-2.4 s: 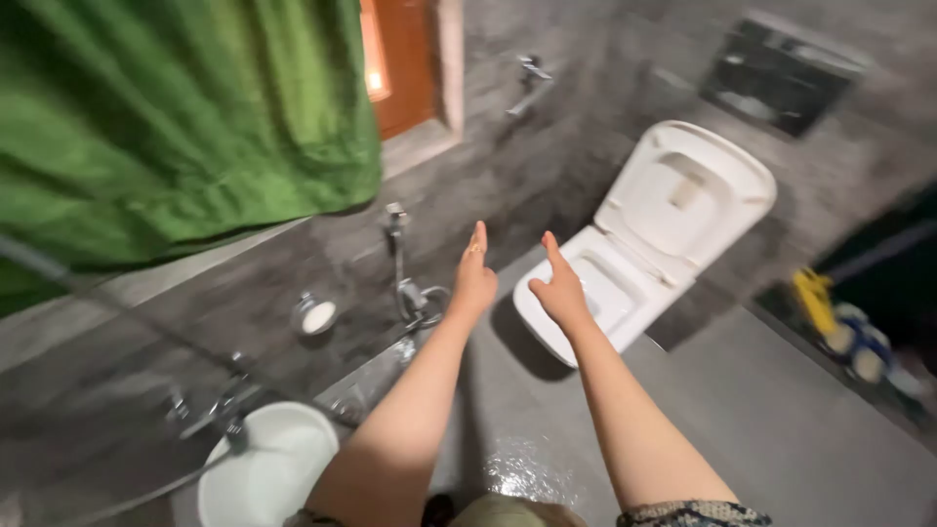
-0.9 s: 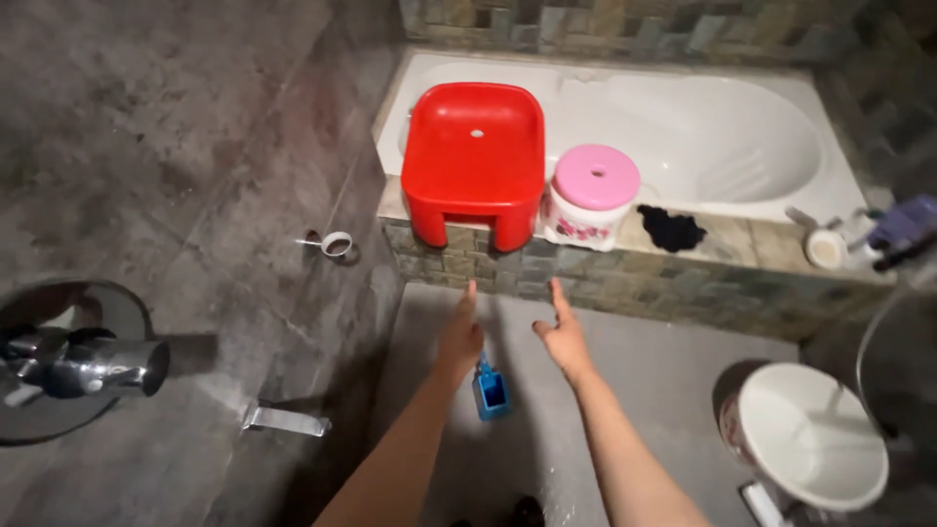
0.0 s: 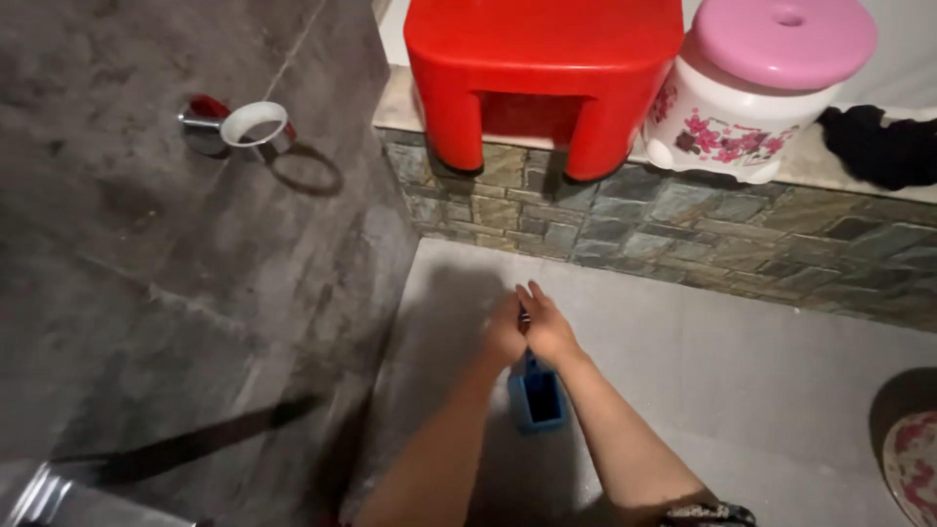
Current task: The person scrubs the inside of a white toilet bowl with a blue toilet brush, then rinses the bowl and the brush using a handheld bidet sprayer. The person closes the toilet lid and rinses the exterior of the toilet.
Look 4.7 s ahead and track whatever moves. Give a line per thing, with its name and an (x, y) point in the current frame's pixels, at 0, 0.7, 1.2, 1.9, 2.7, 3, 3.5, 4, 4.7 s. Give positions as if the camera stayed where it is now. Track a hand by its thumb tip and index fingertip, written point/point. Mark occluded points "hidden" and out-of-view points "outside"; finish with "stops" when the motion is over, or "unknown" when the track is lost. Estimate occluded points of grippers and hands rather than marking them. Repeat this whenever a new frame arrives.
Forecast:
blue toilet brush: (533, 366) (543, 375) (785, 342) hidden hidden hidden hidden hidden hidden
left hand: (531, 315)/(516, 287) (545, 312)/(549, 295) (795, 346)/(819, 296) unknown
right hand: (526, 319)/(520, 286) (554, 316)/(550, 302) (913, 334)/(916, 295) unknown

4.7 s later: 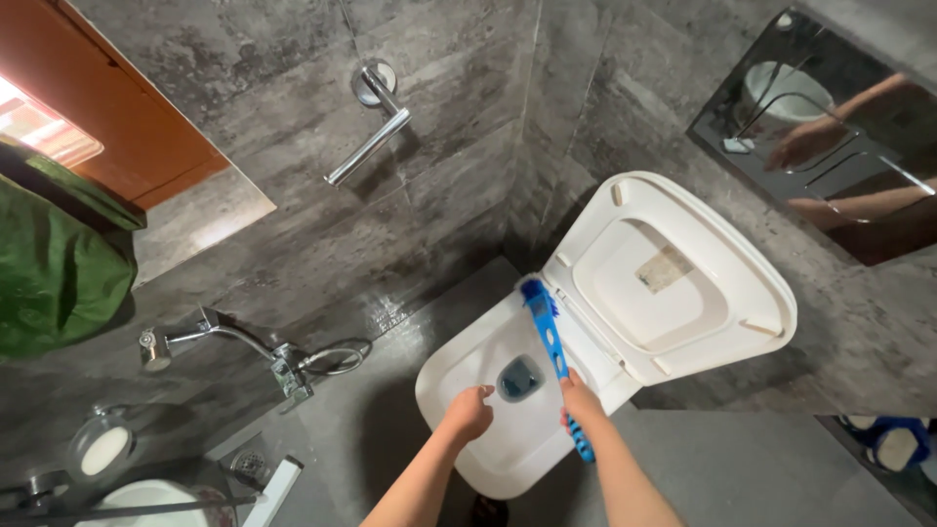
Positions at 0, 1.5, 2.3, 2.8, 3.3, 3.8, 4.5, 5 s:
blue toilet brush: (556, 356) (519, 424) (456, 420) (534, 410) (501, 441) (460, 468) (451, 452) (469, 504)
left hand: (479, 406)/(490, 388) (465, 449)/(492, 443) (447, 417)/(444, 419) (444, 429)/(458, 416) (449, 419)/(456, 425) (472, 433)/(482, 427) (447, 464)/(458, 457) (420, 497)/(435, 474)
right hand: (568, 378)/(570, 369) (503, 432)/(506, 428) (457, 440)/(452, 443) (504, 449)/(526, 435) (488, 480)/(486, 484) (453, 502)/(448, 506) (433, 489)/(433, 496) outside

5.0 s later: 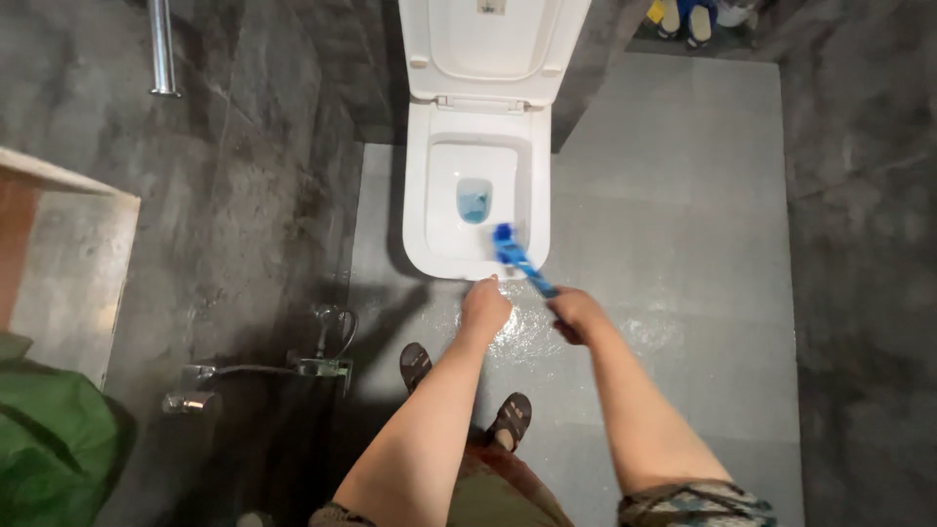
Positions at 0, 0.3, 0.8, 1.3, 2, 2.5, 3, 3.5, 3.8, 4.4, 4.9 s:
blue toilet brush: (531, 274) (486, 274) (550, 282) (565, 246) (597, 163) (592, 155) (589, 189) (571, 229) (587, 144) (555, 99) (472, 141)
left hand: (501, 300)/(494, 283) (502, 297)/(499, 282) (500, 309)/(498, 292) (477, 271)/(473, 249) (567, 213)/(555, 196) (549, 229)/(529, 221) (572, 233)/(555, 228) (564, 253)/(541, 250) (564, 231)/(540, 229) (563, 204)/(541, 204) (555, 217)/(534, 220)
right hand: (548, 307)/(547, 294) (516, 317)/(520, 299) (574, 314)/(574, 297) (604, 266)/(604, 250) (641, 158)/(625, 152) (636, 152)/(620, 142) (631, 196)/(616, 183) (616, 225)/(598, 213) (627, 150)/(611, 139) (595, 108)/(579, 96) (512, 143)/(498, 135)

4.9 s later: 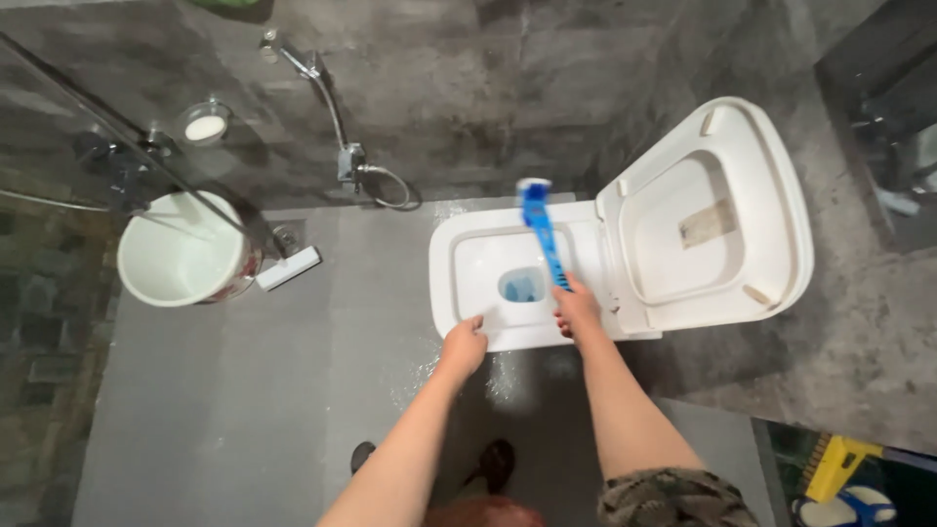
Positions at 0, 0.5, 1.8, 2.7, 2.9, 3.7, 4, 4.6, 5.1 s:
blue toilet brush: (550, 252) (468, 333) (606, 265) (615, 320) (613, 314) (581, 292) (578, 309) (545, 258) (526, 254)
left hand: (478, 335)/(479, 320) (437, 337)/(439, 319) (467, 337)/(467, 323) (497, 314)/(497, 301) (494, 320)/(499, 301) (428, 265)/(429, 268) (419, 273)/(426, 277) (469, 248)/(475, 251) (484, 230)/(487, 240)
right hand: (556, 290)/(566, 279) (505, 391)/(507, 364) (606, 307)/(616, 289) (618, 377)/(632, 358) (621, 364)/(621, 343) (576, 336)/(571, 336) (562, 353)/(584, 348) (524, 293)/(541, 292) (499, 285)/(514, 283)

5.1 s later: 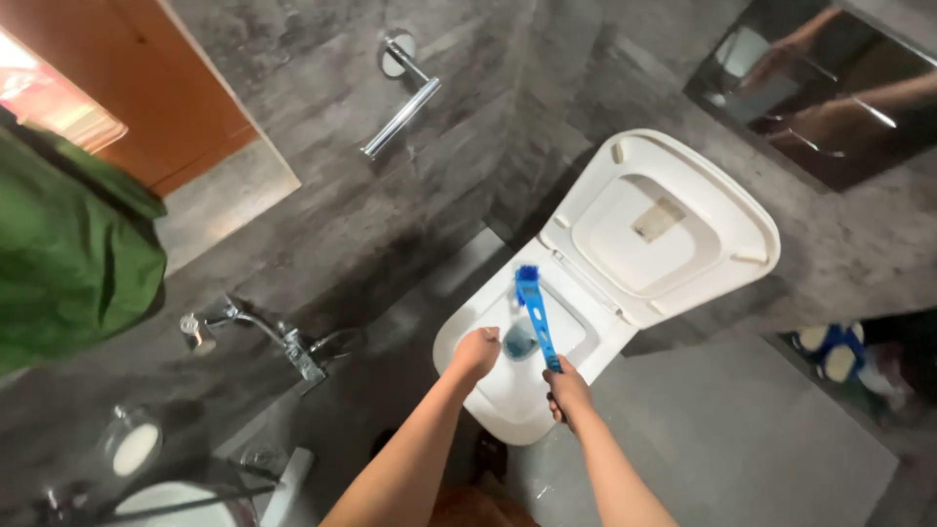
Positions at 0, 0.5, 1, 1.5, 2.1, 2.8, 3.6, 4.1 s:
blue toilet brush: (542, 331) (512, 342) (518, 383) (524, 341) (526, 352) (516, 341) (519, 369) (535, 393)
left hand: (495, 337)/(499, 341) (442, 342)/(445, 350) (486, 316)/(494, 323) (479, 294)/(489, 294) (472, 293)/(483, 292) (466, 272)/(475, 270) (514, 305)/(524, 306) (544, 366)/(549, 366)
right hand: (544, 374)/(548, 361) (513, 381)/(510, 367) (530, 400)/(526, 400) (530, 365)/(522, 372) (532, 362)/(525, 364) (506, 349)/(508, 353) (518, 400)/(528, 391) (547, 411)/(538, 416)

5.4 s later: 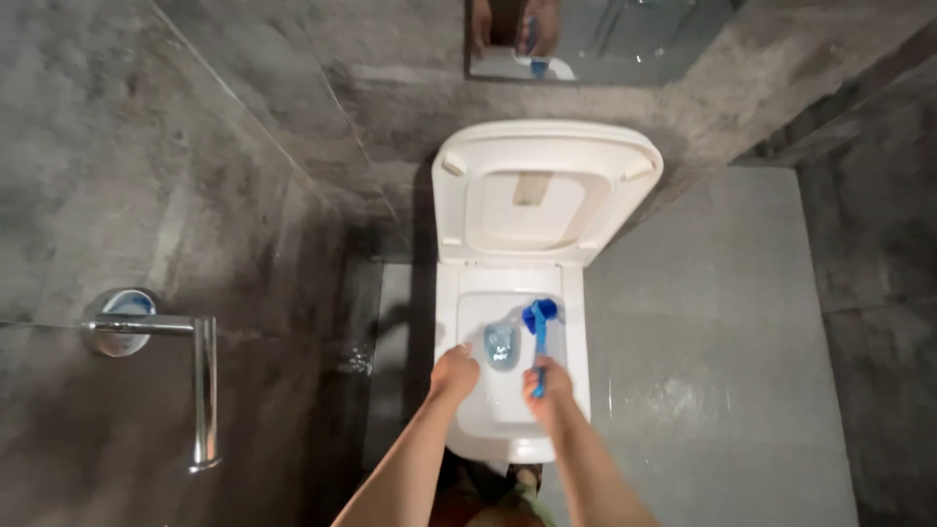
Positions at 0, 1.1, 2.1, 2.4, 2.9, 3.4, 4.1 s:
blue toilet brush: (540, 344) (497, 324) (497, 333) (502, 341) (500, 324) (504, 316) (617, 343)
left hand: (467, 358)/(469, 346) (463, 362)/(464, 349) (471, 361)/(474, 343) (476, 354)/(480, 346) (492, 365)/(494, 356) (511, 367)/(511, 354) (521, 370)/(519, 362)
right hand: (536, 360)/(535, 368) (521, 384)/(522, 354) (541, 393)/(532, 358) (544, 406)/(535, 371) (536, 383)/(529, 351) (541, 365)/(532, 336) (665, 402)/(654, 369)

